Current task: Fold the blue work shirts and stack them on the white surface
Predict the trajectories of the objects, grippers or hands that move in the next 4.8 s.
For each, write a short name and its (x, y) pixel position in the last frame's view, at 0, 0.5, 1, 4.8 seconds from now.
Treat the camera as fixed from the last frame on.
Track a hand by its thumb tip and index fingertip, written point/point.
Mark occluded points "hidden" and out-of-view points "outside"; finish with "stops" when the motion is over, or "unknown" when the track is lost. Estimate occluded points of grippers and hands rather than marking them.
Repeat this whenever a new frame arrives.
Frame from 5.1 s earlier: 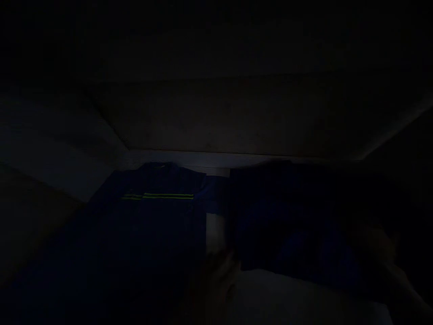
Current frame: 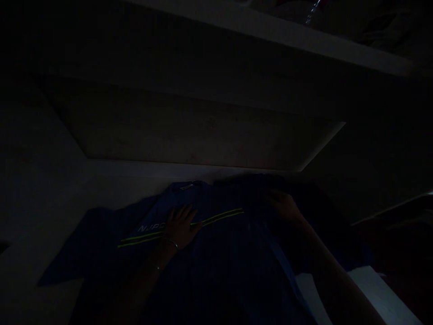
blue work shirt with thin yellow stripes: (196, 266) (184, 271) (172, 282) (174, 267)
left hand: (200, 223)/(198, 211) (161, 220)/(160, 212) (87, 239)/(79, 237) unknown
right hand: (262, 195)/(261, 193) (222, 223)/(220, 214) (233, 220)/(224, 215) (228, 231)/(227, 229)

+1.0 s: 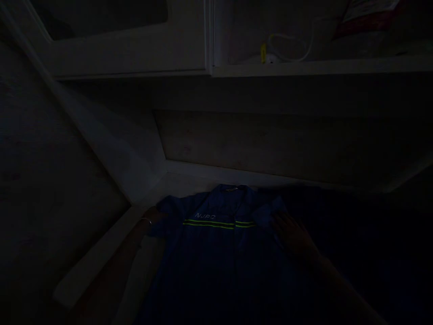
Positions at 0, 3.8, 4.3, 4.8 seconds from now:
blue work shirt with thin yellow stripes: (220, 266) (219, 252) (242, 242) (346, 251)
right hand: (280, 232)/(270, 224) (276, 238)/(274, 237) (327, 210)/(319, 211) outside

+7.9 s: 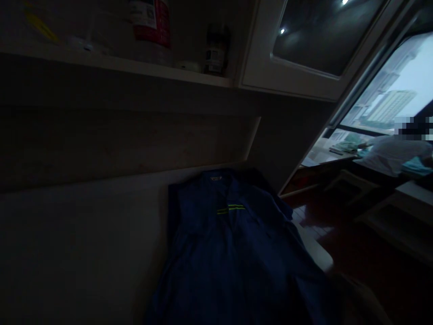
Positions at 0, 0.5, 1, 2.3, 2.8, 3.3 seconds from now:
blue work shirt with thin yellow stripes: (233, 257) (231, 254) (168, 270) (79, 299) (42, 309) (78, 250)
dark blue work garment: (260, 182) (260, 182) (260, 182) (210, 211) (223, 211) (223, 211)

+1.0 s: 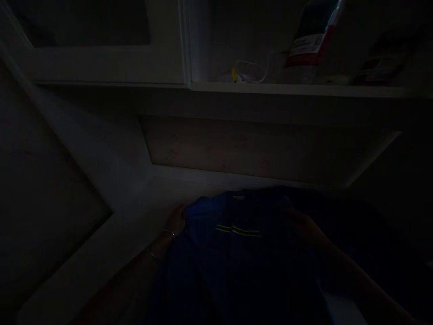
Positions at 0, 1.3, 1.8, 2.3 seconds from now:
blue work shirt with thin yellow stripes: (237, 266) (173, 245) (163, 240) (183, 212)
dark blue work garment: (352, 235) (304, 236) (316, 240) (316, 240)
left hand: (185, 212)/(188, 210) (176, 189)/(172, 185) (141, 196)/(149, 193) (196, 212)/(199, 205)
right hand: (285, 218)/(277, 209) (246, 204)/(247, 197) (184, 265)/(181, 248) (229, 254)/(224, 256)

